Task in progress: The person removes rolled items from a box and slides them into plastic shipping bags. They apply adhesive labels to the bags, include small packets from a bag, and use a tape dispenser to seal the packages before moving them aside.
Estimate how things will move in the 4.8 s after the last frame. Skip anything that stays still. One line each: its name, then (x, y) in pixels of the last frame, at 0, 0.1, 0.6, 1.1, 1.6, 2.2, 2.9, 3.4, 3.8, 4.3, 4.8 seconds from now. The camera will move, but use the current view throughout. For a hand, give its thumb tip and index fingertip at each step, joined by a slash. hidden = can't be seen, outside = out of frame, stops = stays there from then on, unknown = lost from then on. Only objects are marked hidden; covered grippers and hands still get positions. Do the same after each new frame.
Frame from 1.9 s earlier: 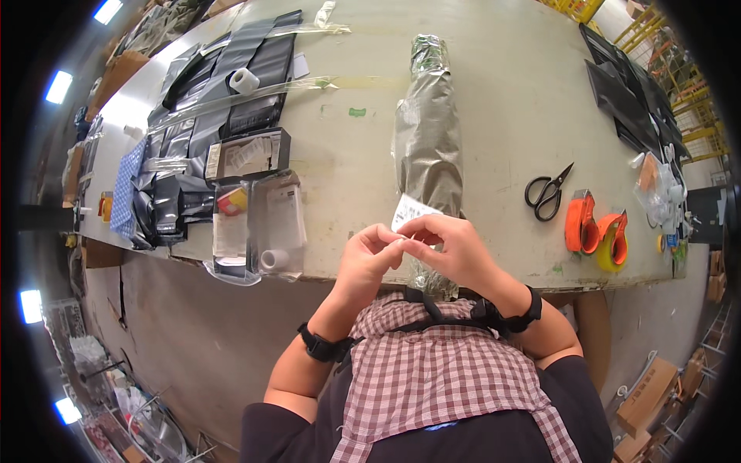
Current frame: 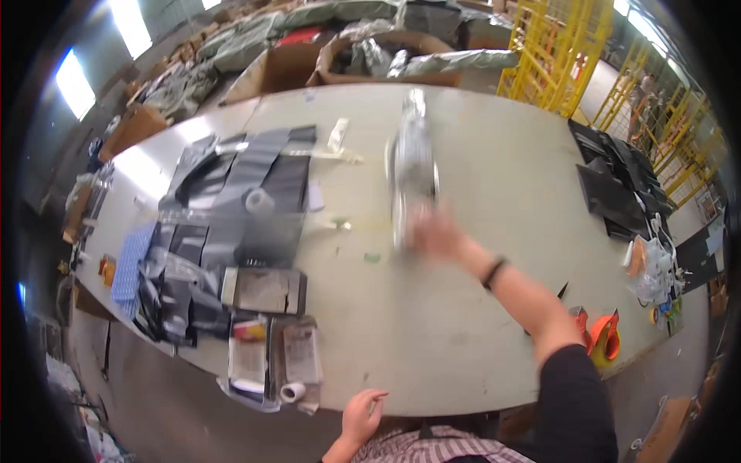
olive-gray taped parcel: (413, 168) (384, 104) hidden hidden hidden hidden hidden hidden hidden hidden hidden
white and dark gray rolled mat: hidden hidden hidden hidden hidden outside outside (505, 335) (498, 305) (471, 303) (471, 303)
gray plastic shipping bag: hidden hidden hidden hidden hidden hidden hidden hidden (219, 251) (194, 319) (312, 311)
left hand: (379, 401)/(380, 393) (375, 412)/(378, 408) (362, 417)/(365, 409) (395, 431)/(405, 423) (493, 438)/(506, 434) (535, 445)/(533, 443) (513, 460)/(517, 455) (217, 309)/(218, 297) (214, 289)/(222, 279) (185, 363)/(181, 356) (338, 415)/(344, 393)
right hand: (421, 247)/(416, 236) (397, 200)/(388, 192) (464, 380)/(455, 361) (472, 418)/(468, 401) outside outside outside (491, 414)/(497, 409) (484, 388)/(500, 384) (390, 345)/(378, 350) (308, 243)/(310, 193)

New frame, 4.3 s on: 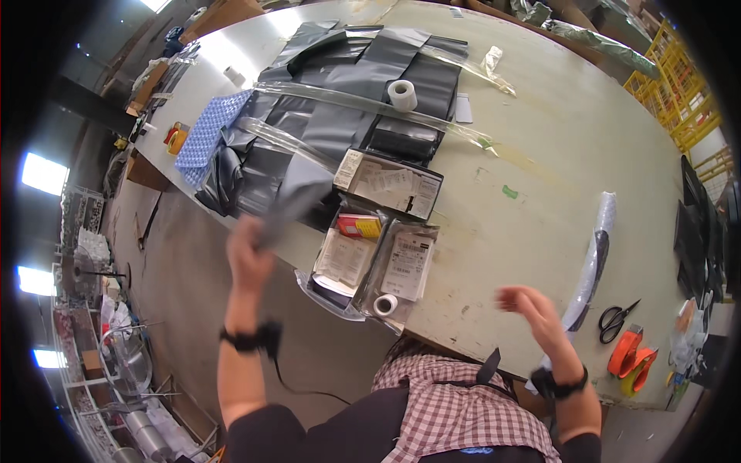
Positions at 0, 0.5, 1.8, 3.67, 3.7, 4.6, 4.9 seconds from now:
white and dark gray rolled mat: (588, 281) (588, 281) (542, 357) (524, 283) (524, 283) hidden hidden
gray plastic shipping bag: (303, 191) (467, 225) (572, 200) (568, 157) (568, 173) (590, 283) (603, 285)
left hand: (271, 241)/(270, 232) (433, 345)/(454, 324) (534, 247)/(539, 246) (529, 209)/(523, 208) (525, 228)/(520, 226) (509, 370)/(508, 364) (556, 356)/(544, 367)
right hand: (522, 292)/(504, 292) (487, 155)/(511, 107) (501, 439)/(523, 420) (553, 228)/(555, 230) (551, 251)/(553, 252) (524, 375)/(520, 362) (549, 344)/(556, 326)

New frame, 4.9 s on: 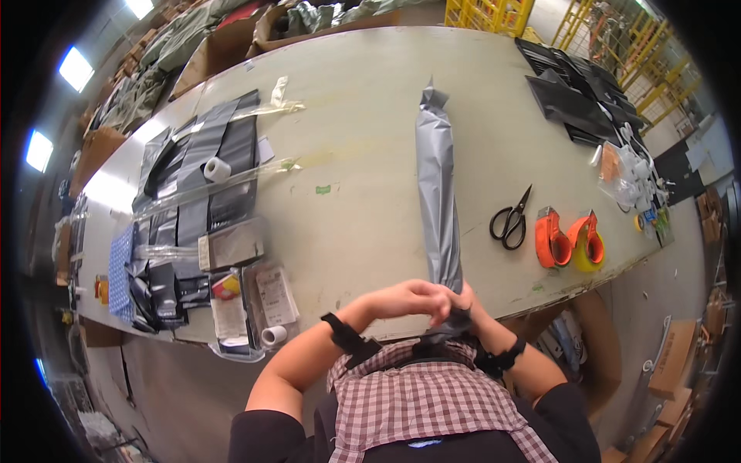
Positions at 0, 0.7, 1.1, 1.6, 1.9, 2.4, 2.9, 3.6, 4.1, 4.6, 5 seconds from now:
gray plastic shipping bag: (439, 203) (402, 184) (399, 172) (400, 180) (393, 195) (392, 186) (390, 186) (393, 191) stops
small white packet: hidden hidden hidden hidden hidden hidden hidden (225, 307) (221, 305) (243, 310) (230, 291)
left hand: (441, 294)/(440, 310) (397, 293)/(391, 292) (403, 296)/(402, 294) (398, 270)/(384, 275) (316, 301)/(310, 300) (248, 308)/(240, 308) (243, 308)/(241, 311) (227, 319)/(220, 310) (241, 312)/(223, 305) (245, 309)/(241, 308) (228, 295)/(224, 295)
right hand: (439, 287)/(446, 266) (422, 299)/(429, 286) (434, 269)/(437, 274) (447, 285)/(453, 288) (450, 307)/(452, 308) (394, 311)/(381, 292) (401, 304)/(393, 294) (422, 303)/(411, 301) (421, 303)/(412, 303) (421, 312)/(414, 313) (402, 313)/(392, 293)

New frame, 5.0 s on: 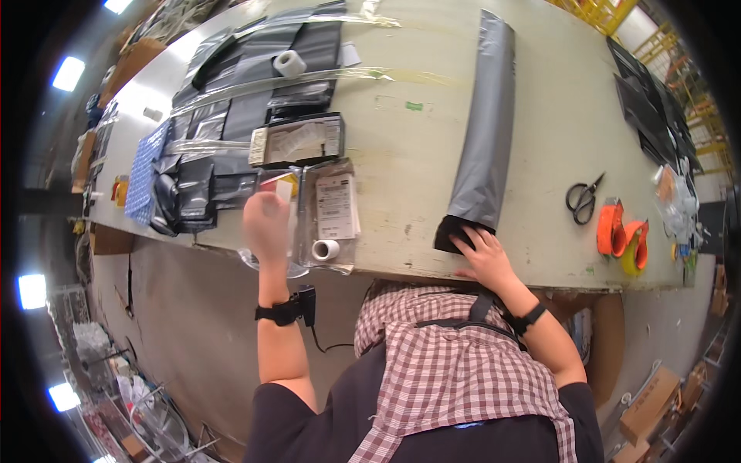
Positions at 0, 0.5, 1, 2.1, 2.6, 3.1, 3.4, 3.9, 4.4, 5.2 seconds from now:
gray plastic shipping bag: (486, 133) (500, 129) (494, 136) (498, 125) (495, 127) (491, 125) (505, 151) (506, 162) (504, 160) (506, 154)
small white packet: (284, 191) (483, 247) hidden hidden hidden hidden hidden hidden hidden hidden
left hand: (281, 195)/(275, 195) (465, 233)/(475, 219) (435, 220)/(436, 191) (338, 317)/(333, 315) (485, 160)/(499, 138) (475, 158)/(492, 141) (456, 253)/(480, 236) (457, 219)/(450, 227) (456, 243)/(469, 219) (337, 194)/(328, 200)
right hand: (465, 257)/(463, 234) (482, 255)/(475, 263) (479, 234)/(481, 235) (497, 224)/(508, 208) (500, 220)/(486, 203) (477, 207)/(463, 199) (487, 239)/(480, 234) (510, 216)/(512, 236) (496, 204)/(512, 179) (489, 221)/(484, 211)

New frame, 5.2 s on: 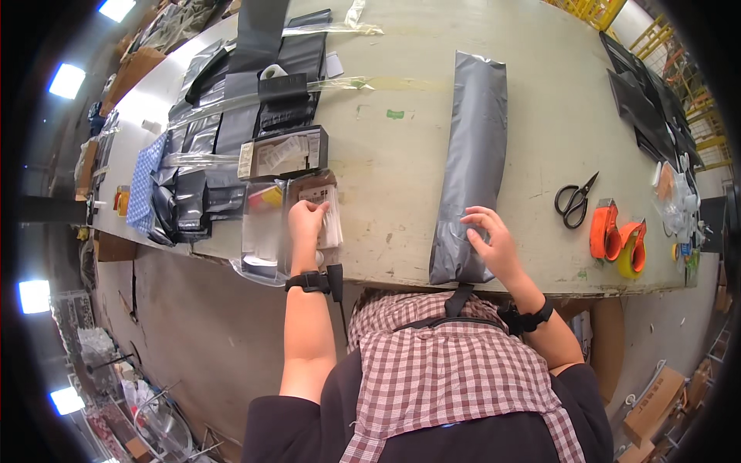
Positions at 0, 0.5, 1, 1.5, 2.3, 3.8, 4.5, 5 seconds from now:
gray plastic shipping bag: (472, 168) (472, 168) (472, 168) (472, 168) (472, 168) (459, 233) (413, 202) (442, 214)
white shipping label: (322, 215) (474, 194) (472, 195) (454, 208) (505, 168) (460, 230) hidden hidden
orange tape dispenser with green-printed tape: (604, 231) (604, 231) (604, 231) (604, 231) (604, 231) (475, 327) (400, 304) (453, 310)
left hand: (326, 203)/(317, 209) (424, 220)/(428, 217) (442, 237)/(441, 238) (444, 234)/(444, 233) (349, 285)/(351, 269) (404, 298)/(402, 299) (397, 301)/(375, 283) (420, 315)/(406, 301)
right hand: (471, 229)/(467, 218) (468, 196)/(459, 192) (470, 194)/(464, 188) (452, 234)/(456, 229) (514, 194)/(499, 175) (476, 327)/(485, 321) (402, 290)/(415, 293) (458, 301)/(471, 306)

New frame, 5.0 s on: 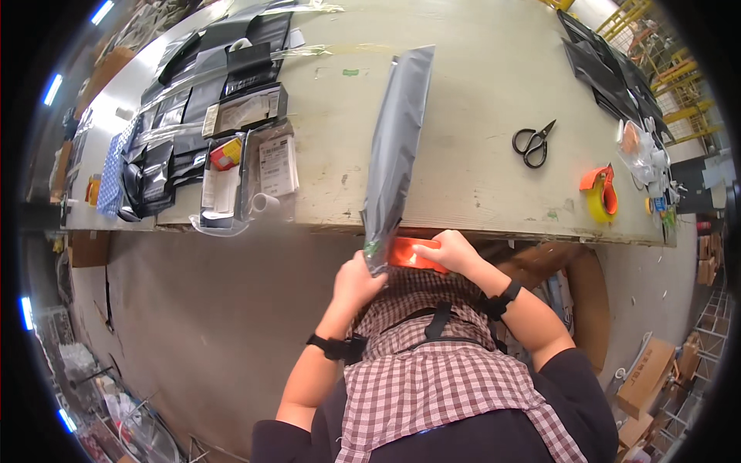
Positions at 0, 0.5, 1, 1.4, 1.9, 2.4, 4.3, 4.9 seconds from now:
gray plastic shipping bag: (394, 156) (416, 147) (446, 136) outside hidden hidden hidden hidden
orange tape dispenser with green-printed tape: (415, 253) (568, 198) (559, 198) stops
light blue rolled mat: hidden hidden hidden hidden hidden hidden (591, 288) (489, 153)
left hand: (382, 269)/(366, 257) (418, 257)/(418, 251) (405, 279)/(421, 266) (372, 226)/(376, 217) (364, 273)/(365, 264) (417, 304)/(421, 302) (505, 344)/(502, 332) (188, 152)/(188, 143)
right hand: (420, 247)/(435, 256) (550, 208)/(563, 207) (465, 249)/(464, 217) outside (495, 244)/(492, 210) (501, 338)/(501, 331) (558, 322)/(571, 305) (482, 187)/(503, 147)

